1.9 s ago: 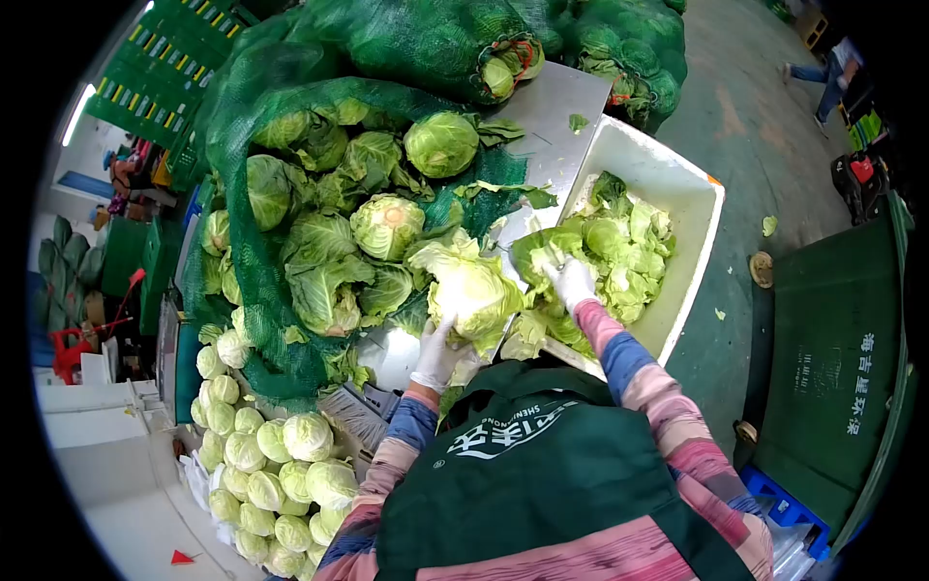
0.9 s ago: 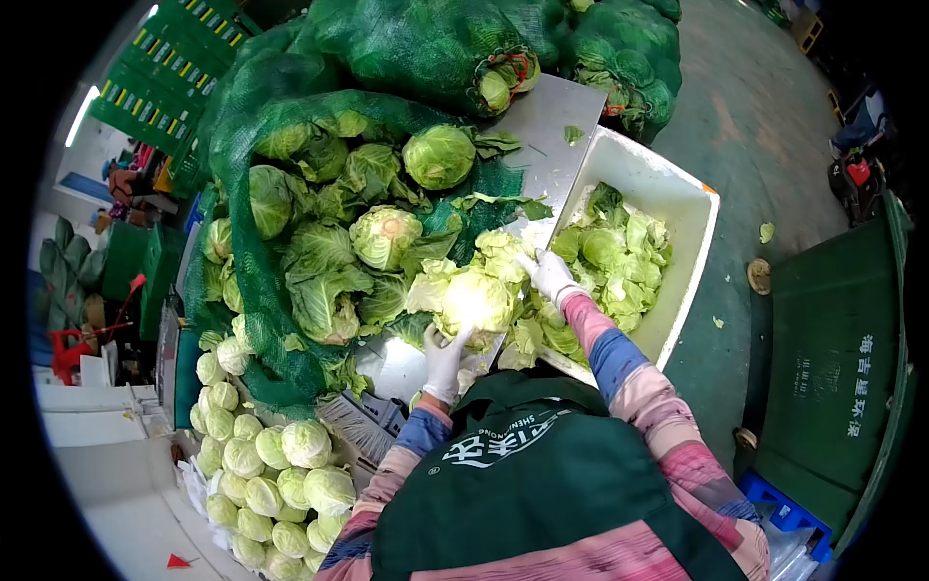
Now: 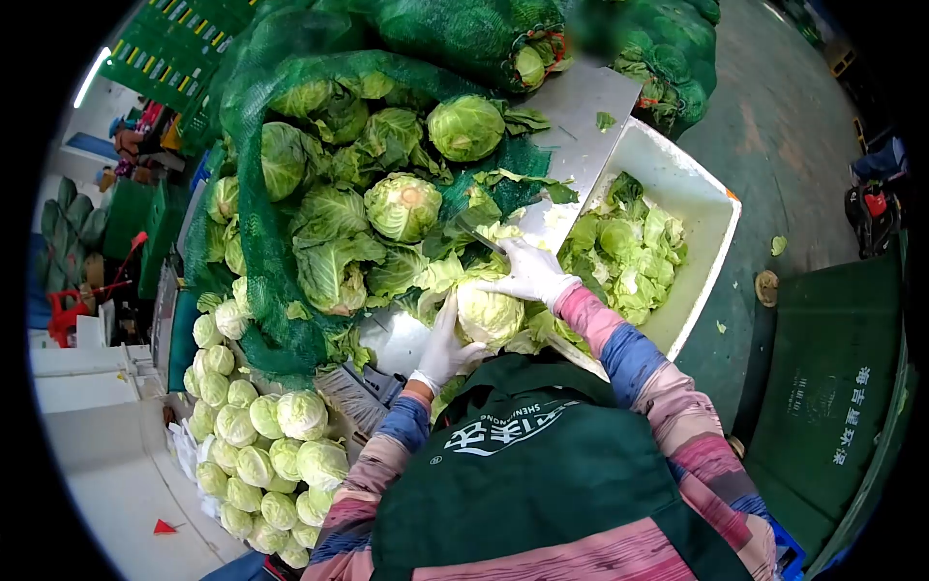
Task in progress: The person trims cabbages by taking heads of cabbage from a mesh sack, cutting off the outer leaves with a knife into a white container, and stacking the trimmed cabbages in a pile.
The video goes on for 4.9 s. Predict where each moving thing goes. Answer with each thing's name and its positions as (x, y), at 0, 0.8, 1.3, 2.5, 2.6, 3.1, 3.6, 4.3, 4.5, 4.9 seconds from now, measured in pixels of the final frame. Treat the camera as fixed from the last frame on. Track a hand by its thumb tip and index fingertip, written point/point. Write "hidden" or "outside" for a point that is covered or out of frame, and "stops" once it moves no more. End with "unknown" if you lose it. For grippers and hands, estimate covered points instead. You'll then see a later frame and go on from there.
pale green cabbage: (489, 308) (495, 288) (495, 283) (497, 291) (500, 283) (537, 257) (552, 247) (549, 261) (536, 251) (553, 246)
knife: (492, 244) (493, 278) (496, 285) (582, 204) (594, 206) (583, 220) (564, 242) (597, 231) (605, 244) (560, 240)
left hand: (483, 346)/(453, 290) (519, 320)/(478, 270) (524, 314)/(484, 271) (495, 323)/(469, 289) (489, 301)/(467, 284) (527, 303)/(536, 232) (553, 292)/(551, 215) (554, 296)/(538, 229) (548, 290)/(516, 225) (556, 285)/(544, 215)
right hand: (482, 277)/(506, 249) (513, 291)/(507, 249) (508, 289)/(498, 248) (578, 231)/(598, 199) (592, 228)/(616, 194) (566, 230)/(575, 219) (569, 264)/(589, 242) (599, 234)/(597, 232) (603, 245)/(616, 236) (560, 260)/(590, 249)

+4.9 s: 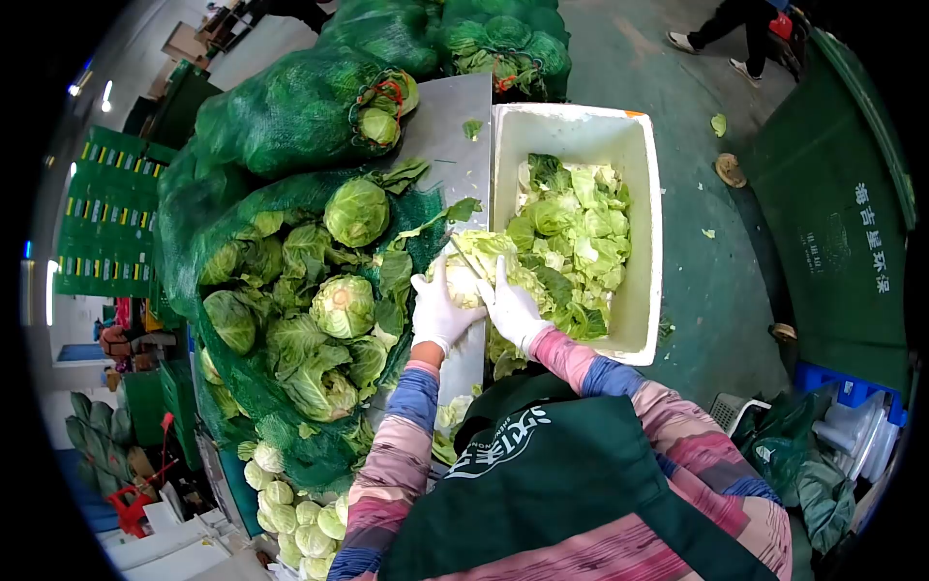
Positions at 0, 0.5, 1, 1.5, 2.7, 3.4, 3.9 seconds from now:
pale green cabbage: (464, 279) (454, 287) (429, 294) (424, 313) (418, 338) (388, 348) (370, 350)
knife: (472, 267) (484, 252) (467, 256) (493, 239) (523, 242) (490, 250) (376, 354)
left hand: (486, 311)/(442, 257) (479, 314)/(425, 274) (433, 312)/(399, 284) (418, 315)/(406, 313) (422, 361)/(396, 342) (355, 371)/(400, 329) (348, 372)/(367, 328)
right hand: (478, 286)/(507, 258) (469, 281)/(518, 239) (466, 294)/(475, 257) (496, 274)/(503, 239) (528, 265)/(538, 235) (501, 283)/(503, 255) (399, 373)/(386, 355)

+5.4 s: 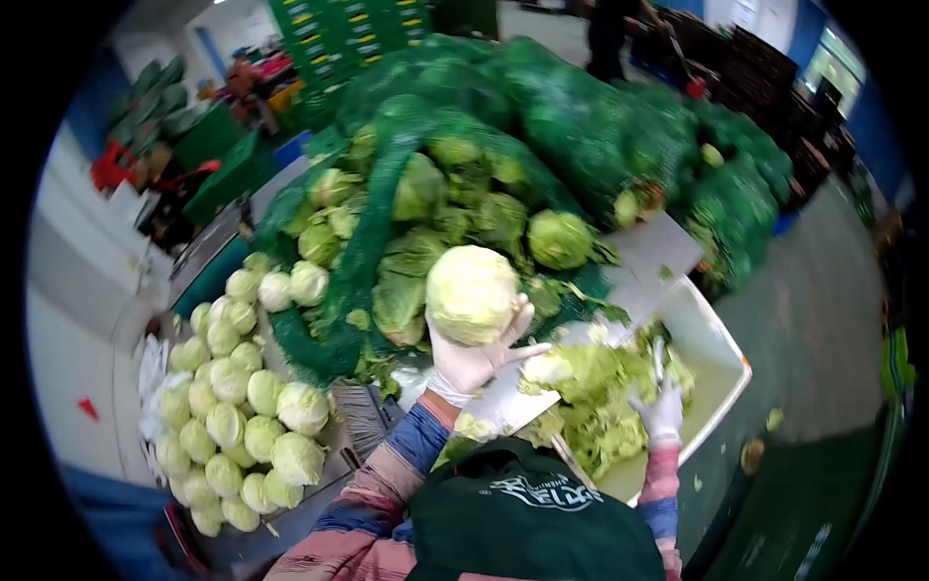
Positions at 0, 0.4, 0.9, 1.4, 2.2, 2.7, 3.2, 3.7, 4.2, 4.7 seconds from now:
pale green cabbage: (472, 295) (304, 308) (183, 347) hidden hidden hidden hidden hidden hidden hidden
green cabbage: (488, 280) (488, 280) (488, 280) (488, 280) (491, 275) (589, 361) (585, 352) stops
knife: (659, 365) (635, 361) (606, 357) (581, 353) (655, 440) (739, 381) (819, 295) (601, 358) (608, 358) (640, 368)
left hand: (434, 296)/(507, 284) (280, 315)/(301, 296) (199, 356)/(171, 345) (303, 259)/(296, 231) (501, 295)/(480, 249) (579, 395)/(603, 343) (590, 382)/(568, 321) (592, 381)/(579, 328) (604, 374)/(583, 321) (596, 379)/(580, 325)
right hand: (632, 401)/(668, 370) (535, 390)/(549, 367) (585, 389)/(592, 370) (570, 372)/(580, 359) (647, 439)/(650, 436) (643, 391)/(644, 389) (831, 294)/(826, 298) (609, 386)/(618, 385) (614, 386)/(623, 385) (643, 376)/(645, 380)

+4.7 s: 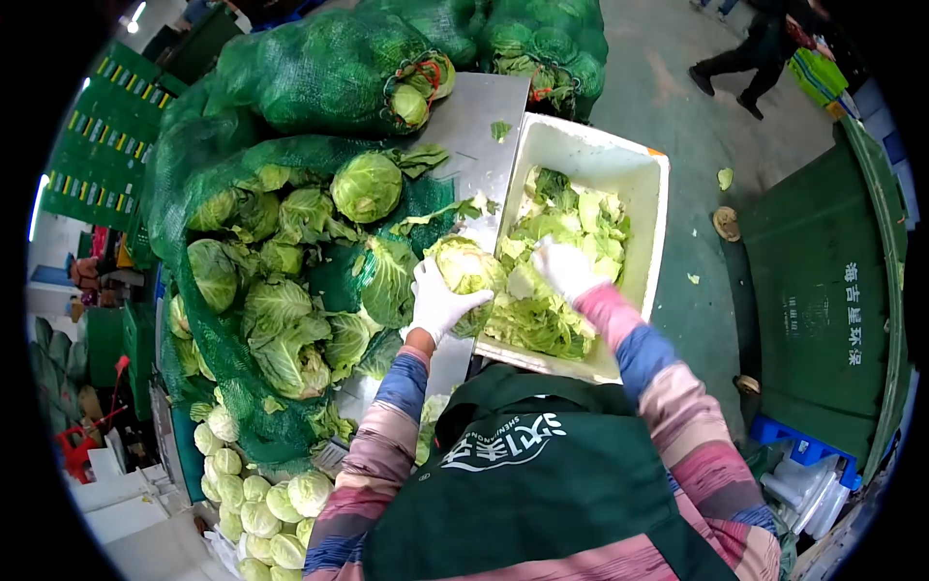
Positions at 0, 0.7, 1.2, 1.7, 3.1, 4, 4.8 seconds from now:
green cabbage: (464, 272) (466, 267) (461, 273) (451, 281) (457, 286) (446, 302) (447, 288)
knife: (531, 247) (484, 273) (515, 267) hidden (462, 282) (531, 262) (450, 280)
large dark green cabbage leaf: (386, 280) (386, 280) (386, 280) (539, 268) hidden hidden hidden
left hand: (487, 297)/(433, 257) (494, 292)/(448, 250) (480, 311)/(426, 263) (451, 293)/(427, 228) (488, 320)/(431, 273) (451, 335)/(405, 281) (471, 304)/(419, 268)
right hand: (539, 253)/(546, 254) (510, 297)/(520, 292) (514, 276)/(523, 268) (490, 286)/(491, 275) (481, 285)/(480, 256) (513, 285)/(523, 275) (466, 298)/(467, 257)

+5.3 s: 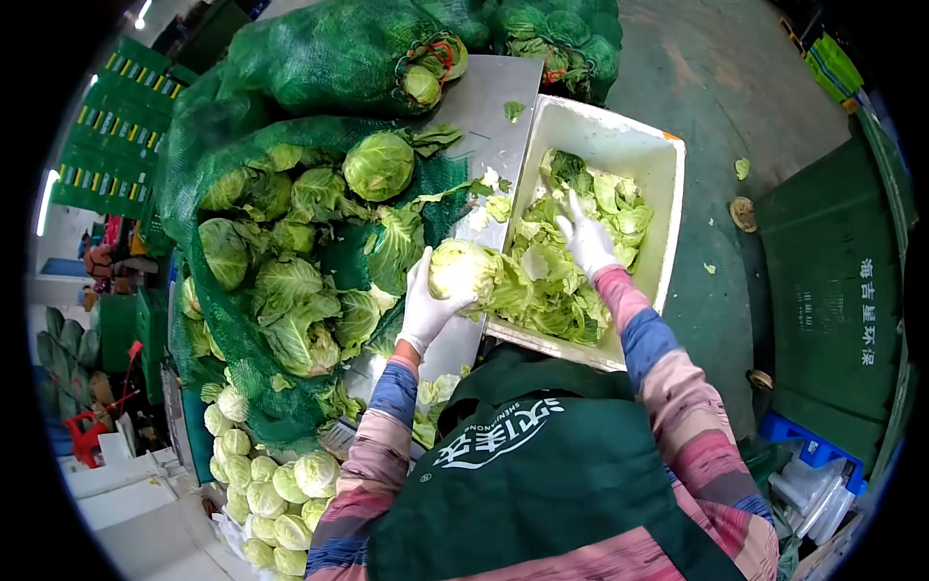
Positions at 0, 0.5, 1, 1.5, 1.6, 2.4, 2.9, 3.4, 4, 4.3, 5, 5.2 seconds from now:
green cabbage: (460, 275) (466, 270) (465, 279) (454, 290) (444, 293) (431, 283) (400, 306) (412, 279) (440, 296) (440, 284) (444, 300) (430, 320)
knife: (560, 208) (480, 236) (465, 237) (523, 221) (531, 229) (457, 242) (473, 245) (466, 248) (462, 261) (443, 284) (502, 226) (525, 227)
left hand: (473, 298)/(427, 248) (478, 291)/(434, 244) (470, 310)/(429, 244) (457, 299)/(420, 270) (445, 299)/(421, 276) (385, 292)/(434, 271) (403, 311)/(420, 279) (362, 285)/(390, 254) (451, 309)/(388, 285) (457, 301)/(412, 268) (456, 319)/(409, 290) (442, 346)/(397, 310)
right hand: (553, 218)/(560, 197) (489, 252)/(488, 229) (482, 266)/(493, 250) (526, 248)/(532, 238) (531, 255)/(540, 242) (479, 275)/(474, 248) (469, 278)/(469, 266) (454, 275)/(453, 269) (461, 276)/(478, 282) (456, 299)/(463, 264) (507, 239)/(511, 230) (517, 243)/(536, 211)

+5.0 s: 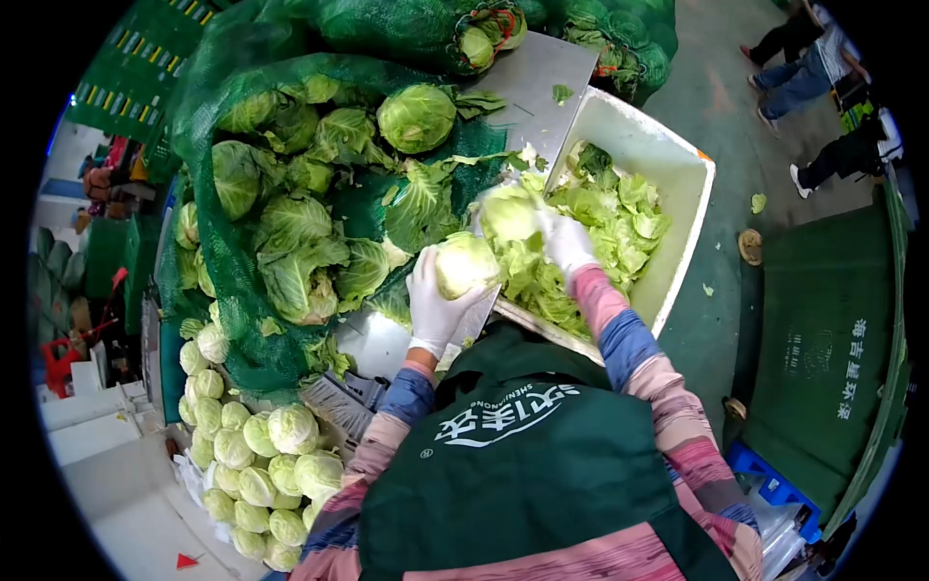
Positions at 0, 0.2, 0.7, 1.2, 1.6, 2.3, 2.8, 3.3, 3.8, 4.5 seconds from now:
green cabbage: (464, 266) (445, 284) (449, 298) (438, 297) (416, 298) (436, 262) (454, 293) (485, 345) (447, 365) (180, 401)
knife: (534, 203) (559, 209) (521, 228) (480, 260) (522, 218) (541, 212) (452, 259) (477, 258) (495, 280) (450, 275)
left hand: (473, 287)/(430, 249) (454, 313)/(413, 268) (451, 336)/(419, 286) (440, 298)/(406, 285) (362, 303)/(415, 273) (473, 301)/(450, 253) (469, 311)/(465, 261) (450, 297)/(478, 291) (422, 381)/(426, 342) (176, 418)/(189, 393)
right hand: (539, 217)/(542, 210) (548, 223)/(572, 196) (517, 253)/(520, 240) (471, 280)/(467, 271) (513, 248)/(519, 223) (524, 257)/(532, 197) (468, 299)/(467, 265) (481, 318)/(481, 257) (486, 319)/(498, 308) (446, 300)/(451, 287)

